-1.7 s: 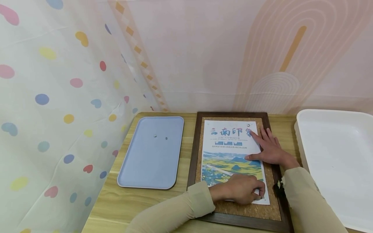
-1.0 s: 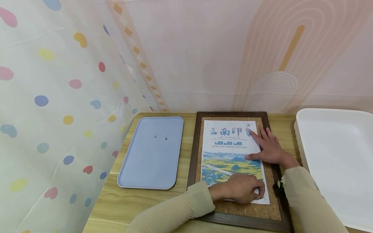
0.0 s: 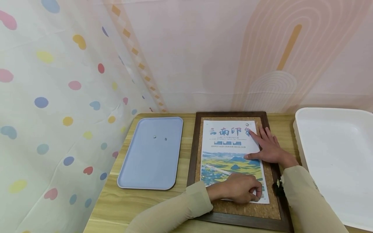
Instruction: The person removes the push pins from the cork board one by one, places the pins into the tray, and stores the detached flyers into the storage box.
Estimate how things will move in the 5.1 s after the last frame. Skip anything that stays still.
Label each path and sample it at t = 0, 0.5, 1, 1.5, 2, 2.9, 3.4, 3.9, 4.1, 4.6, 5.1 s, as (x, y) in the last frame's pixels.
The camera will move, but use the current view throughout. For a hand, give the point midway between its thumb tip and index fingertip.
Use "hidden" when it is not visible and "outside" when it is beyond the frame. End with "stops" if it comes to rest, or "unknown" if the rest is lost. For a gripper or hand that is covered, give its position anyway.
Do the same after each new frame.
left hand: (249, 198) (249, 197) (248, 195) (247, 195) (246, 195) (234, 185) (224, 176) (216, 173) (211, 169) (198, 159) (189, 153)

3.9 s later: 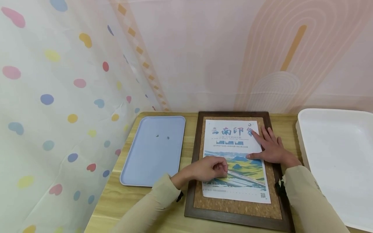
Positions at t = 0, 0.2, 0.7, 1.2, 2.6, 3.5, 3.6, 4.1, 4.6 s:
left hand: (217, 172) (213, 168) (200, 158) (191, 152) (166, 143) (156, 145) (155, 145) stops

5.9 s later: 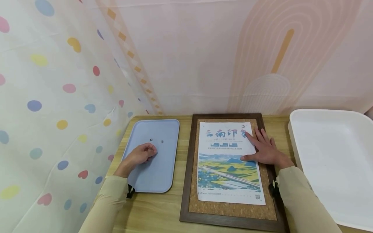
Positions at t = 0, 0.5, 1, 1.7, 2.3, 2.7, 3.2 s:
left hand: (148, 151) (149, 151) (148, 151) (148, 149) (161, 140) (170, 137) (183, 135)

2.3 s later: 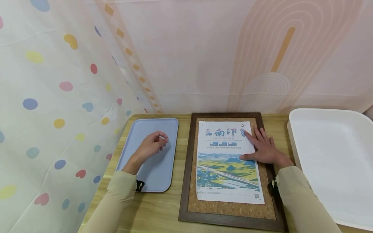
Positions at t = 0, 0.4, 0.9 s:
left hand: (160, 139) (169, 136) (182, 134)

